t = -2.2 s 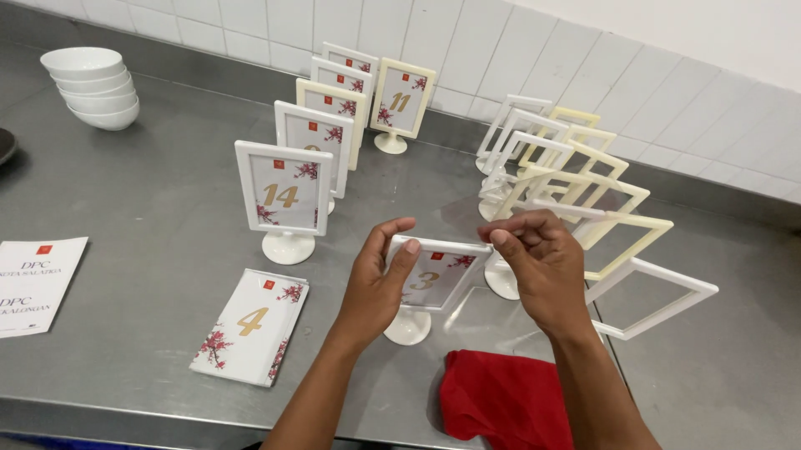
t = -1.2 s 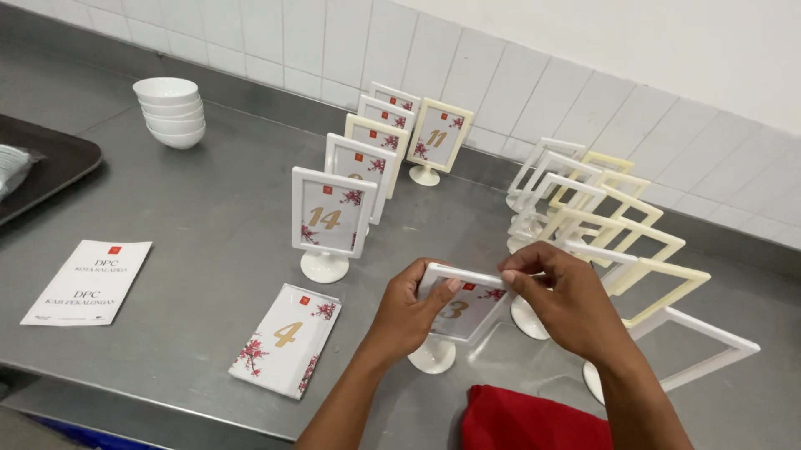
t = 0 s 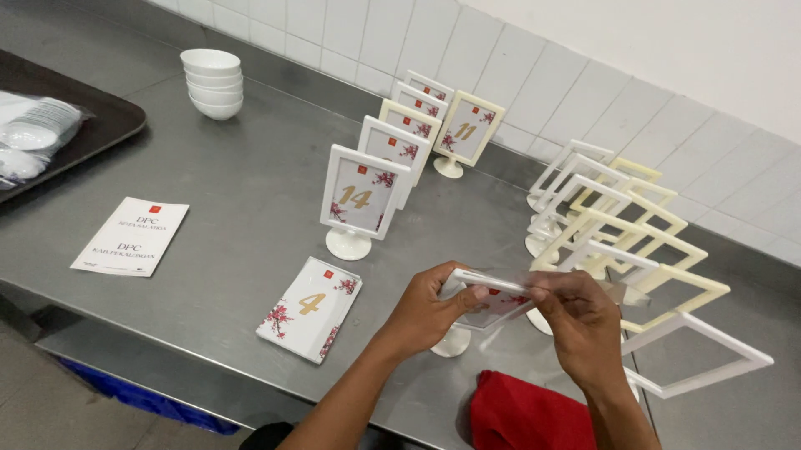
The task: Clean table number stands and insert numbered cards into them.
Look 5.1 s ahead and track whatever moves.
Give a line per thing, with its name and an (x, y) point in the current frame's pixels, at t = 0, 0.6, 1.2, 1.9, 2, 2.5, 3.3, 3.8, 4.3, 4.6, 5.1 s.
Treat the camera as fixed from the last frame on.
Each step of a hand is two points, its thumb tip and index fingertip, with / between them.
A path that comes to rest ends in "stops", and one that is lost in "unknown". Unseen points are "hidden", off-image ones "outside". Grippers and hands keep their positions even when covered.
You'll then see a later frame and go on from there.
white stand with number 3 card: (482, 307) (489, 342) (491, 344) (497, 350) (498, 350) (499, 350) (484, 335) (475, 307) (468, 293) (469, 288) (475, 289)
clear plastic sheet: (572, 295) (593, 426) (573, 428) outside (567, 445) (557, 443) (557, 406) (516, 328) (521, 296) (529, 270) (509, 249)
left hand: (486, 289)/(488, 286) (490, 360)/(495, 346) (495, 377)/(496, 361) (503, 383)/(499, 364) (502, 384)/(499, 365) (501, 385)/(501, 364) (491, 354)/(501, 332) (476, 311)/(482, 296) (470, 291)/(479, 277) (475, 276)/(481, 264) (480, 270)/(479, 276)
right hand: (535, 292)/(536, 289) (549, 372)/(547, 367) (550, 379)/(546, 383) (592, 430)/(588, 418) (588, 425)/(585, 415) (585, 441)/(572, 404) (562, 357)/(542, 352) (528, 297)/(522, 295) (521, 270)/(517, 264) (513, 263)/(515, 255) (537, 230)/(542, 217)

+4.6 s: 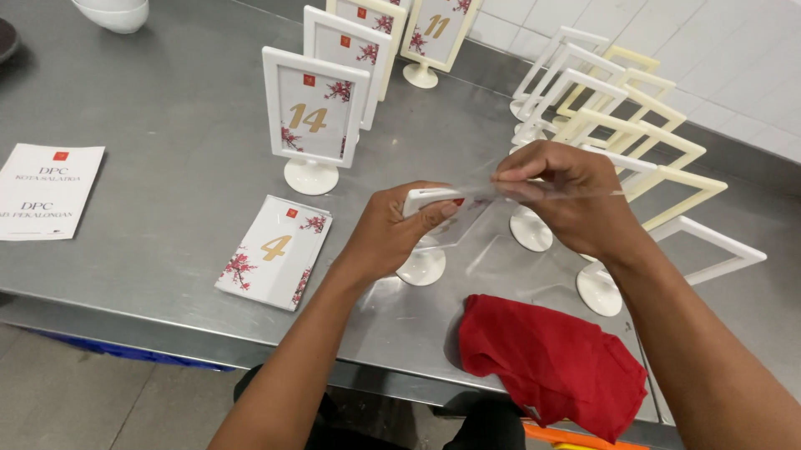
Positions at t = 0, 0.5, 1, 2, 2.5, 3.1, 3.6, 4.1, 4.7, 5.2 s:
clear plastic sheet: (519, 194) (496, 171) (471, 197) (456, 219) hidden hidden hidden hidden hidden hidden
left hand: (456, 207)/(464, 192) (463, 199)/(462, 205) (458, 204)/(457, 202) (441, 225)/(433, 219) (443, 219)/(439, 213) (439, 222)/(430, 227) (434, 228)/(430, 226) (432, 235)/(433, 225) (439, 240)/(437, 245) (440, 238)/(436, 243)
right hand: (500, 188)/(502, 178) (530, 144)/(536, 127) (507, 165)/(511, 160) (496, 199)/(501, 158) (501, 184)/(490, 163) (493, 194)/(488, 172) (491, 182)/(479, 168) (501, 175)/(488, 164) (488, 203)/(489, 188) (489, 220)/(506, 165)

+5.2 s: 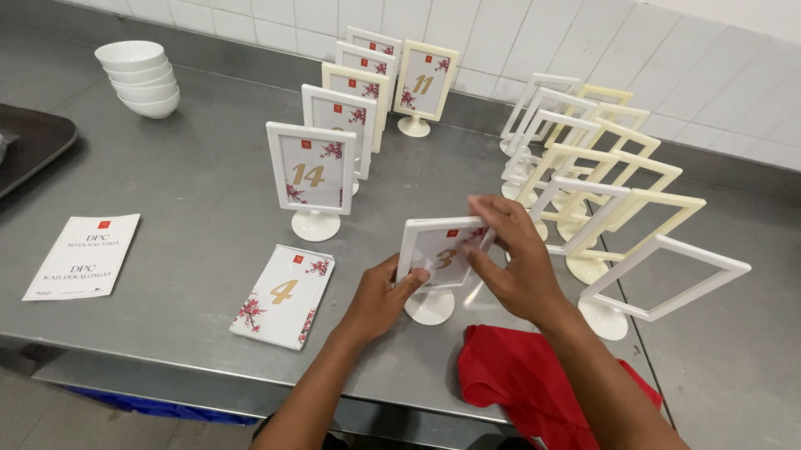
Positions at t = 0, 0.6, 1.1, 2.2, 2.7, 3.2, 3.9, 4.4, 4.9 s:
white stand with number 3 card: (444, 257) (450, 265) (453, 264) (422, 116) (421, 105) (419, 111) stops
red cloth: (538, 379) (538, 379) (538, 379) (538, 379) (538, 379) (538, 379) (538, 379) (622, 346) (629, 340)
left hand: (430, 270)/(429, 275) (431, 277)/(427, 279) (426, 293)/(419, 266) unknown
right hand: (469, 250)/(476, 199) (460, 280)/(462, 258) (450, 338)/(450, 318) (398, 171)/(404, 162) (388, 159)/(403, 150) (393, 166)/(411, 152) (522, 346)/(516, 318) (519, 351)/(513, 328) (518, 357)/(515, 328)

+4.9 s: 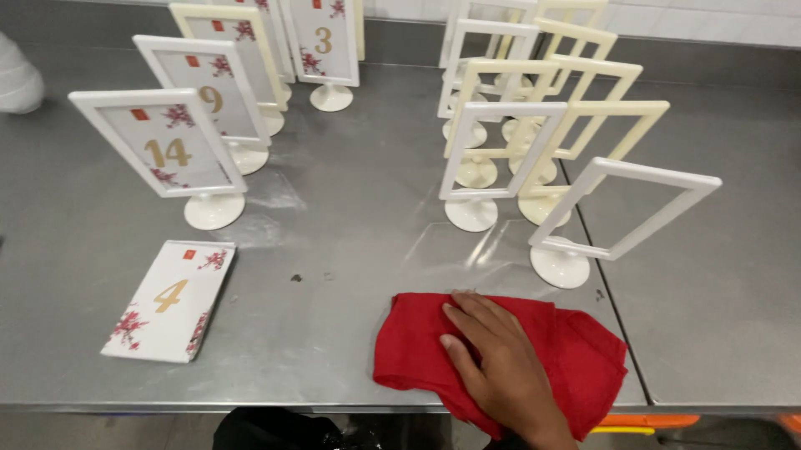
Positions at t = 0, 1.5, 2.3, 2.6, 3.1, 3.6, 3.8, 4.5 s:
red cloth: (501, 359) (461, 292) (469, 306) (455, 324) (459, 329) (457, 290) (449, 272) (451, 284)
empty white stand: (499, 155) (358, 229) (365, 230) (364, 229) (361, 227) (343, 224) (335, 219) (331, 220)
left hand: (430, 379)/(443, 402) (345, 250)/(334, 238) (346, 254)/(336, 249) (345, 253)/(336, 247) (341, 248)/(330, 223) (344, 240)/(333, 207) (348, 236)/(347, 214) (353, 236)/(359, 210)
right hand: (448, 341)/(446, 307) (390, 283)/(362, 253) (408, 311)/(375, 288) (401, 335)/(362, 305) (401, 343)/(359, 315) (392, 298)/(360, 281) (382, 275)/(353, 260) (379, 287)/(356, 268)

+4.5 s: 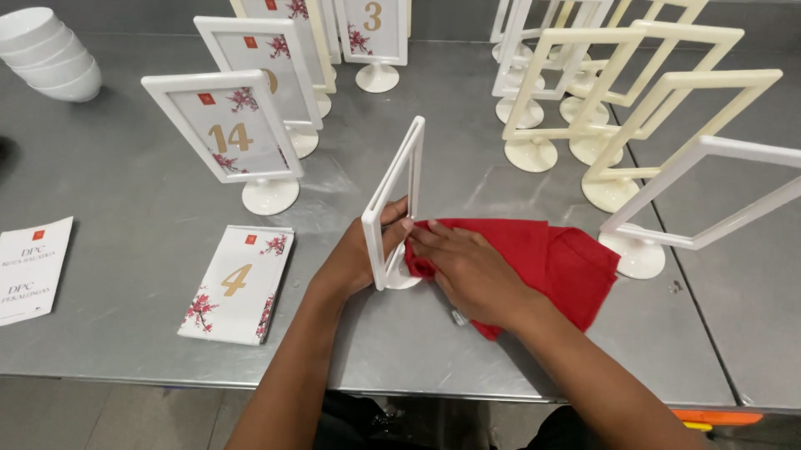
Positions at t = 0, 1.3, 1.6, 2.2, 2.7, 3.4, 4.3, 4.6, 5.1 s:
red cloth: (516, 271) (520, 303) (501, 338) (528, 316) (542, 302) (513, 340) (514, 334) (522, 332) (508, 333)
empty white stand: (394, 206) (414, 222) (413, 222) (415, 224) (410, 225) (400, 226) stops
left hand: (416, 222)/(418, 195) (423, 239)/(427, 220) (421, 239)/(424, 219) (417, 240)/(426, 222) (417, 240)/(425, 222) (416, 240)/(425, 222) (416, 238)/(425, 216) (416, 236)/(433, 228) (414, 237)/(427, 223)
right hand: (438, 274)/(413, 255) (432, 295)/(422, 281) (415, 329)/(398, 307) (439, 310)/(420, 278) (460, 294)/(434, 257) (424, 335)/(401, 292) (421, 328)/(406, 287) (419, 334)/(404, 296) (405, 328)/(393, 308)

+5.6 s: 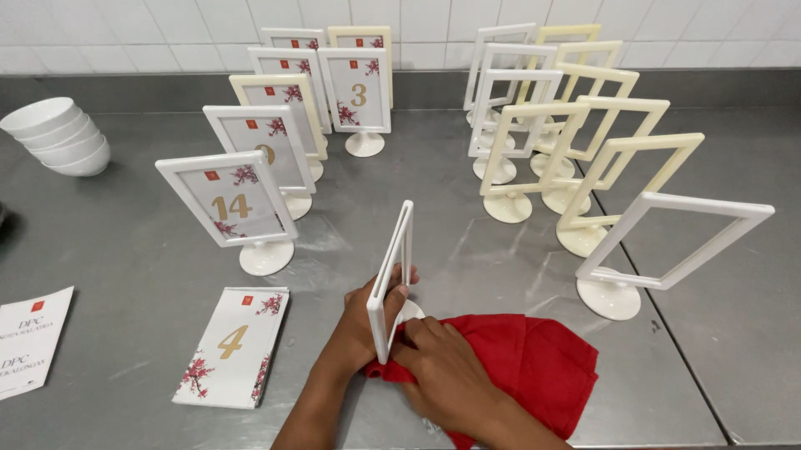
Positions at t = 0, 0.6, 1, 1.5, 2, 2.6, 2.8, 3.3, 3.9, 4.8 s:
red cloth: (501, 371) (551, 369) (570, 359) (572, 362) (515, 331) (482, 368) (464, 356) (545, 341) (520, 328) (546, 363)
empty white stand: (392, 284) (391, 280) (387, 260) (403, 266) (408, 265) (416, 265) (413, 264) (411, 265) (413, 265) (408, 272)
left hand: (401, 287)/(417, 275) (395, 289)/(404, 273) (384, 266)/(374, 260) (385, 305)/(376, 313) (389, 310)/(403, 302) (390, 307)/(405, 299) (387, 307)/(402, 298) (388, 308)/(406, 297) (390, 308)/(403, 289) (389, 309)/(405, 302)
right hand: (406, 375)/(391, 357) (451, 351)/(439, 311) (507, 311)/(499, 321) (503, 322)/(510, 327) (438, 318)/(417, 304) (396, 373)/(377, 349) (391, 375)/(365, 358) (471, 328)/(457, 296) (433, 324)/(435, 329) (471, 356)/(460, 352)

